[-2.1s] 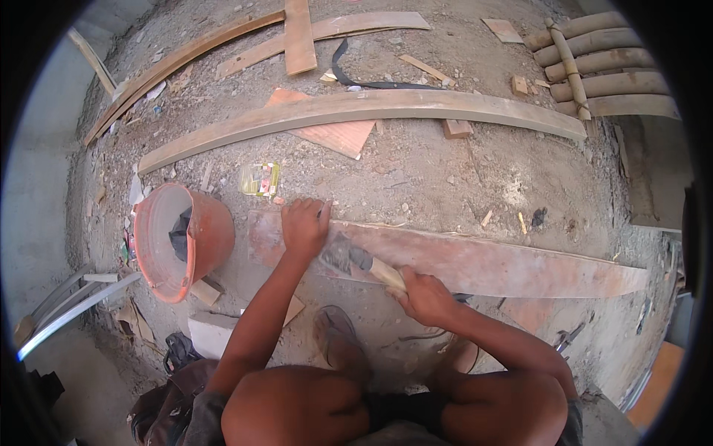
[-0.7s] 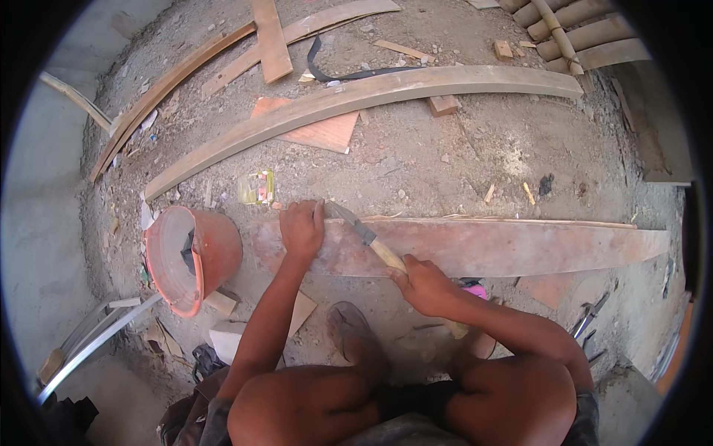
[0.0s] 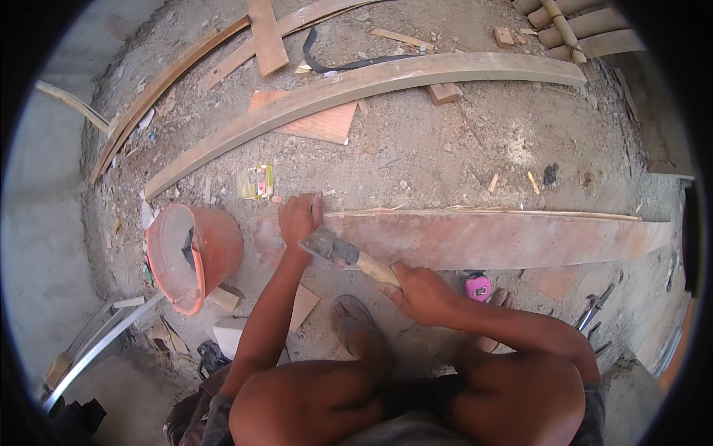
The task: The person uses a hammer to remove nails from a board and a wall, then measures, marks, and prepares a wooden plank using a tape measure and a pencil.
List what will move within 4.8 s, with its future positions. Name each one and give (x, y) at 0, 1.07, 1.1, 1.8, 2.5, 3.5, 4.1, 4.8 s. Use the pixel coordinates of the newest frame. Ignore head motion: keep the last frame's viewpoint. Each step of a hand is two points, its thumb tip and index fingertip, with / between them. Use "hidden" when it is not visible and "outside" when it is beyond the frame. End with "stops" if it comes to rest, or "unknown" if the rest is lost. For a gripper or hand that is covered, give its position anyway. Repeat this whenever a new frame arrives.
hatchet with wooden handle: (365, 263) (445, 328) (445, 328) (444, 326) (492, 298) (506, 294) (513, 262) (498, 260)
left hand: (320, 200)/(316, 206) (385, 176)/(385, 171) (385, 176)/(386, 171) (413, 231)/(417, 218) (446, 239)/(451, 229) (452, 237)/(456, 226) (450, 236)/(454, 227) (432, 215)/(425, 213)
right hand: (388, 288)/(397, 270) (465, 341)/(469, 320) (465, 341)/(469, 321) (476, 335)/(474, 315) (499, 325)/(500, 308) (501, 302)/(508, 281) (510, 288)/(517, 277) (507, 287)/(513, 269)

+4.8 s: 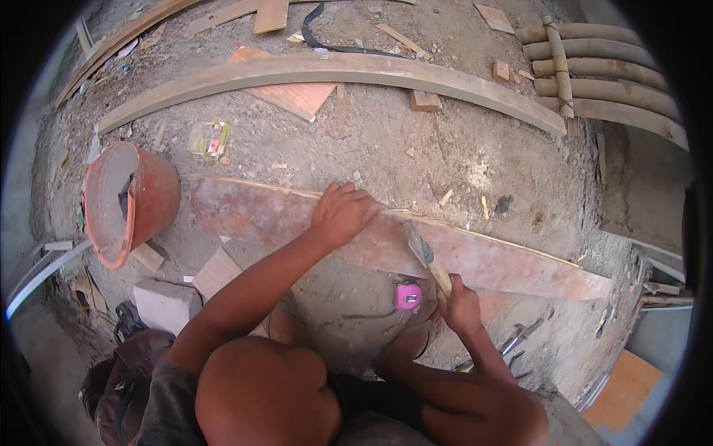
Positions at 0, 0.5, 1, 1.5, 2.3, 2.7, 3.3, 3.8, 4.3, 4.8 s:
hatchet with wooden handle: (435, 268) (456, 263) (458, 302) (444, 255) (424, 257) (389, 319) (388, 306) stops
long reddish plank with wooden batten: (403, 242) (403, 242) (403, 242) (403, 242) (403, 242) (403, 242) (388, 239) (393, 223) (363, 237) (360, 231)
orange plastic bucket: (129, 202) (129, 202) (129, 202) (129, 202) (129, 202) (129, 202) (122, 229) (124, 228) stops
left hand: (377, 209)/(370, 206) (373, 211)/(364, 209) (381, 207)/(372, 207) (375, 205)/(365, 205) (373, 206)/(366, 205) (312, 194)/(305, 160) (137, 265)/(133, 246) (137, 265)/(118, 241) (291, 248)/(313, 186) (310, 247)/(336, 187)
right hand: (439, 295)/(448, 279) (441, 289)/(446, 283) (444, 295)/(453, 287) (438, 282)/(447, 277) (424, 287)/(435, 284) (418, 329)/(421, 315) (482, 283)/(491, 241) (447, 270)/(454, 214) (405, 297)/(414, 255) (478, 293)/(489, 246)

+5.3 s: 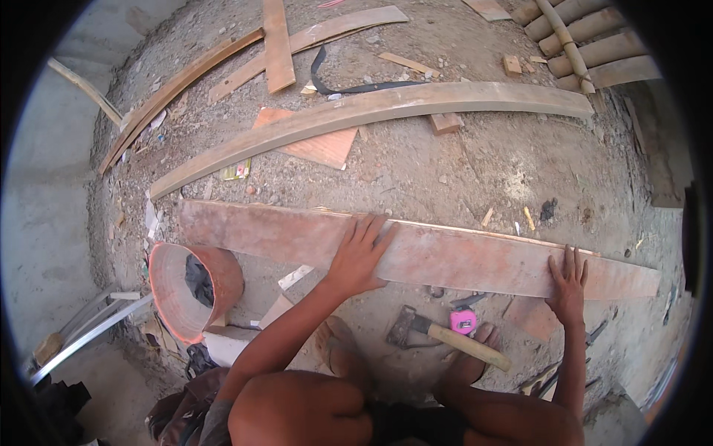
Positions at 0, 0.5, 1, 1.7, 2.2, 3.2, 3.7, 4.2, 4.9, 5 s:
hatchet with wooden handle: (443, 334) (443, 334) (442, 342) (457, 346) (456, 329) (455, 334) (455, 334) (459, 338) (540, 307) (564, 314)
long reddish plank with wooden batten: (426, 254) (423, 251) (423, 251) (423, 251) (423, 251) (449, 255) (426, 254) (430, 254) (458, 255) (471, 258)
small bunch of nails: hidden hidden (349, 164) (368, 244) (369, 239) (373, 240) (369, 235) (371, 207) hidden hidden
left hand: (384, 281)/(395, 224) (394, 202)/(396, 194) (365, 166)/(364, 165) (382, 240)/(381, 234) (381, 235)/(381, 230) (385, 236)/(383, 232) (380, 229)/(379, 224) (375, 209)/(372, 208) (378, 256)/(372, 216) (384, 259)/(378, 221)
right hand: (549, 300)/(553, 257) (473, 341)/(479, 321) (461, 365)/(459, 346) (467, 370)/(462, 356) (470, 352)/(473, 326) (527, 292)/(531, 233) (478, 341)/(487, 301) (470, 357)/(474, 335) (528, 332)/(526, 323) (547, 333)/(546, 325)

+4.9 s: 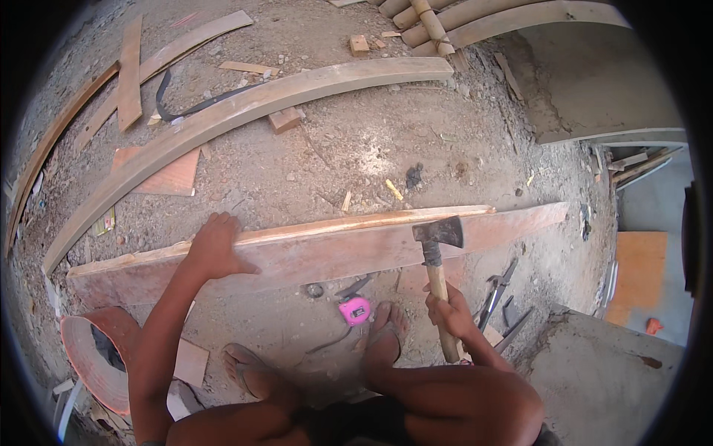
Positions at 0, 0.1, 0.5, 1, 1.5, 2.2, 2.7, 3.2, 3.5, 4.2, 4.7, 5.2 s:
hatchet with wooden handle: (436, 272) (465, 271) (638, 309) (467, 290) (389, 308) (389, 243) (374, 262) stops
long reddish plank with wooden batten: (329, 248) (342, 247) (358, 266) (347, 256) (307, 252) stops
small bunch of nails: hidden hidden hidden hidden (239, 242) (241, 252) (240, 275) (244, 264) (288, 249) (317, 243) (276, 248) (278, 253)
left hand: (252, 271)/(236, 233) (258, 272)/(241, 236) (243, 296)/(232, 269) (251, 288)/(233, 258) (254, 242)/(249, 230) (254, 250)/(252, 236) (244, 279)/(244, 265) (255, 256)/(254, 249) (299, 245)/(299, 238) (323, 238)/(324, 232) (285, 239)/(286, 233) (287, 243)/(287, 238)
right hand: (432, 299)/(427, 291) (453, 293)/(450, 287) (608, 312)/(607, 280) (452, 309)/(452, 312) (396, 325)/(402, 307) (386, 269)/(395, 262) (381, 289)/(392, 276) stops

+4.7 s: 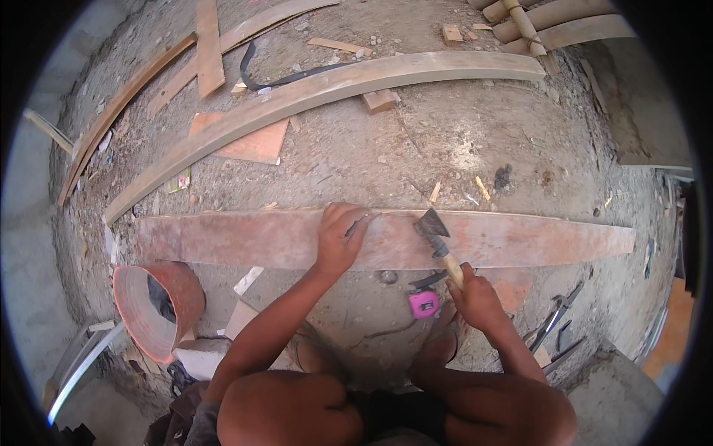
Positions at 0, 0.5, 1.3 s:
hatchet with wooden handle: (449, 260) (449, 257) (433, 274)
right hand: (450, 286)/(463, 276) (451, 284)/(464, 275) (419, 283)/(427, 262)

